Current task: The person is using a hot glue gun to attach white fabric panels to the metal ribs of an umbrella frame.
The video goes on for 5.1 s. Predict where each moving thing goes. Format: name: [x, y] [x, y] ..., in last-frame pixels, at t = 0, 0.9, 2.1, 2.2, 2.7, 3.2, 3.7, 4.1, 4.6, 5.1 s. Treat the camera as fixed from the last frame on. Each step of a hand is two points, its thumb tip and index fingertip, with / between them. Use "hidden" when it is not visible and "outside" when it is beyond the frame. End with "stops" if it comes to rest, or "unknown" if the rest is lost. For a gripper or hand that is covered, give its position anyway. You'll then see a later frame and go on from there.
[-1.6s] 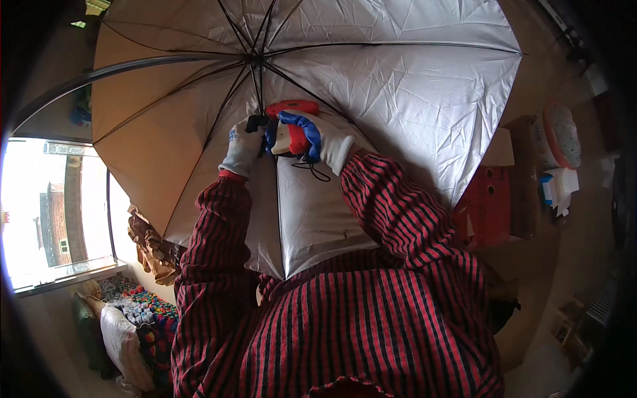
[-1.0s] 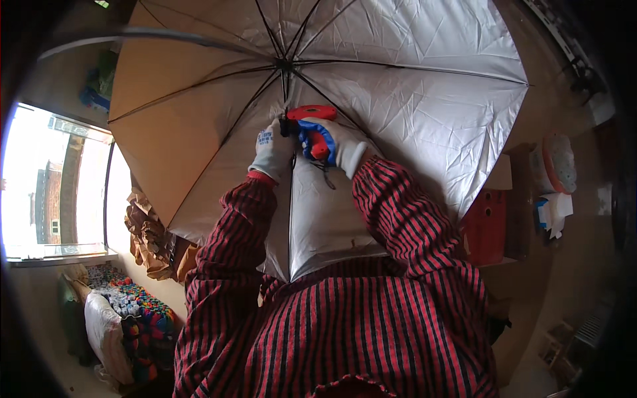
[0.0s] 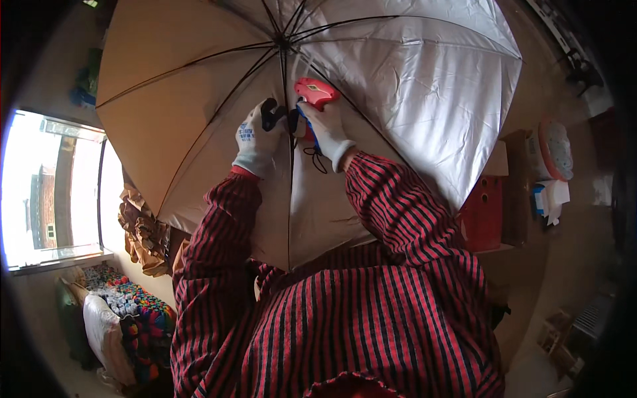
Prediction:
open umbrella with silver lining: [283, 44] [281, 42] [271, 45] [268, 46] [260, 50] [267, 50] stops
red tagging gun: [315, 99] [312, 104] [306, 113] [306, 115] [301, 114] [304, 113] [302, 114] [303, 115] [306, 116] [301, 116]
left hand: [276, 116]/[264, 99] [282, 112]/[277, 105] [276, 115]/[273, 107] [273, 114]/[270, 107] [266, 117]/[268, 116] [269, 116]/[271, 116] [269, 116]/[268, 115] [267, 119]/[267, 119] [265, 122]/[265, 120] [269, 121]/[270, 117]
right hand: [302, 105]/[303, 101] [299, 107]/[299, 114] [297, 122]/[291, 114] [298, 119]/[289, 113] [298, 111]/[287, 118] [296, 111]/[289, 119] [293, 113]/[284, 121] [298, 114]/[289, 121] [300, 114]/[290, 120] [291, 114]/[282, 120]

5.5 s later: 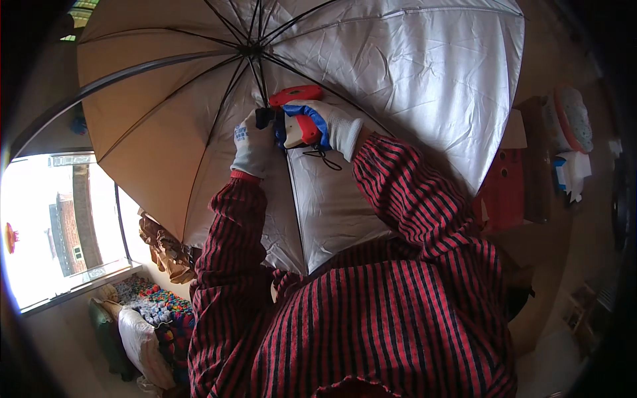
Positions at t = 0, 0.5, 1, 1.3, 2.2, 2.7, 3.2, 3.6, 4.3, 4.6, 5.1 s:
open umbrella with silver lining: [252, 50] [264, 49] [247, 46] [248, 35] [267, 50] [271, 50] [267, 48] [263, 49] [262, 55] [267, 54] [254, 35]
red tagging gun: [299, 106] [306, 102] [307, 114] [304, 94] [307, 102] [302, 111] [304, 115] [304, 113] [298, 113] stops
left hand: [272, 119]/[270, 115] [285, 114]/[281, 110] [261, 101]/[255, 101] [219, 98]/[213, 93] [272, 123]/[266, 121] [274, 119]/[272, 117] [271, 117]/[268, 117] [268, 117]/[266, 120] [272, 119]/[271, 120] [278, 120]/[277, 121] [243, 103]/[237, 100]
right hand: [287, 109]/[281, 115] [292, 113]/[291, 115] [306, 112]/[298, 118] [297, 102]/[291, 101] [292, 109]/[292, 111] [289, 119]/[292, 127] [296, 113]/[288, 116] [298, 112]/[285, 119] [292, 109]/[279, 118] [290, 113]/[278, 121] [292, 104]/[281, 112]

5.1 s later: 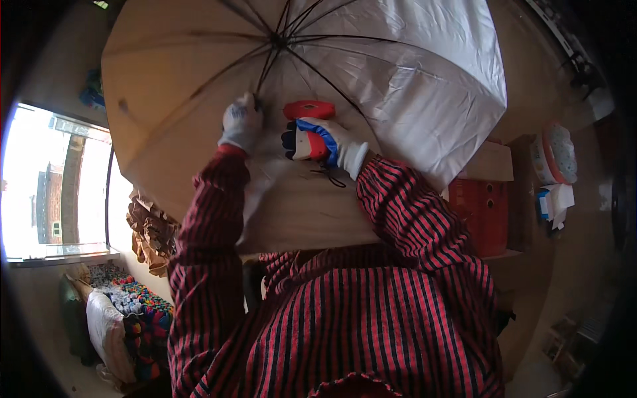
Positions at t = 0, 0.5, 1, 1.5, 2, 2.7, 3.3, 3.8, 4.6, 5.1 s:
open umbrella with silver lining: [279, 42] [287, 59] [277, 61] [291, 61] [290, 59] [278, 62] [277, 64] [281, 67] [291, 66] [271, 52]
red tagging gun: [311, 120] [338, 110] [328, 116] [316, 118] [312, 124] [314, 127] [311, 124] [309, 124] [315, 122] [313, 131]
left hand: [256, 106]/[250, 101] [289, 142]/[264, 117] [269, 157]/[260, 137] [282, 129]/[282, 122] [283, 128]/[282, 123] [273, 129]/[272, 126] [275, 130]/[272, 129] [280, 134]/[278, 133] [291, 131]/[287, 128] [256, 117]/[251, 112]
right hand: [306, 114]/[293, 120] [327, 114]/[323, 111] [318, 123]/[316, 119] [301, 124]/[303, 130] [299, 131]/[299, 132] [310, 126]/[301, 132] [301, 134]/[299, 134] [295, 140]/[290, 135] [300, 125]/[294, 130] [308, 133]/[296, 138]

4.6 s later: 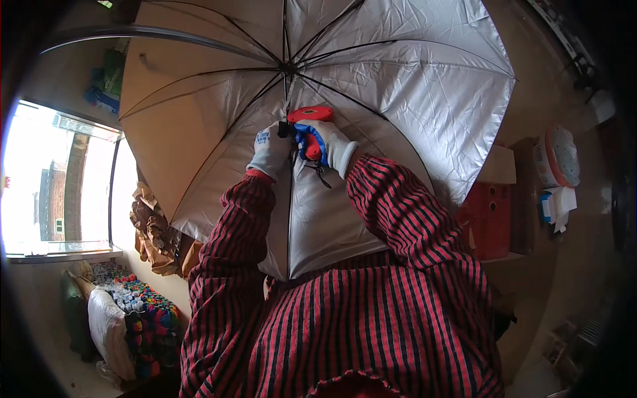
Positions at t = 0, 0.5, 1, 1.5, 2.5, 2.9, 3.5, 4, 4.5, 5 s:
open umbrella with silver lining: [289, 69] [269, 56] [288, 65] [281, 67] [291, 64] [289, 65] [279, 68] [281, 69] [288, 68] [275, 60]
red tagging gun: [312, 122] [309, 132] [327, 111] [323, 115] [311, 126] [315, 130] [310, 126] [308, 125] [308, 124] [314, 130]
left hand: [288, 132]/[285, 129] [255, 119]/[250, 114] [256, 120]/[235, 102] [273, 157]/[265, 136] [287, 130]/[285, 124] [280, 130]/[279, 122] [273, 133]/[273, 128] [276, 132]/[277, 128] [288, 128]/[283, 127] [271, 120]/[265, 116]
right hand: [297, 125]/[292, 131] [304, 133]/[294, 138] [315, 117]/[309, 114] [315, 124]/[311, 118] [299, 132]/[301, 138] [301, 137]/[294, 131] [302, 150]/[298, 147] [296, 133]/[290, 136] [298, 124]/[294, 131] [307, 129]/[297, 133]

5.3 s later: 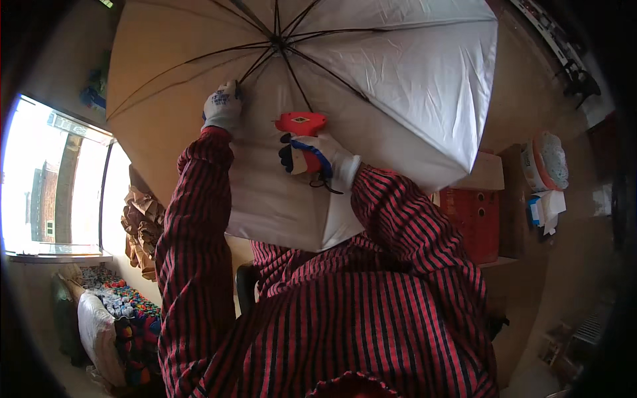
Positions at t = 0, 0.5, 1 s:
open umbrella with silver lining: [279, 44] [290, 47] [276, 58]
red tagging gun: [303, 131] [297, 142] [316, 116]
left hand: [239, 98]/[234, 87] [247, 102]/[235, 85] [297, 143]/[286, 130]
right hand: [300, 138]/[285, 142] [280, 152]/[284, 144] [306, 118]/[310, 116]

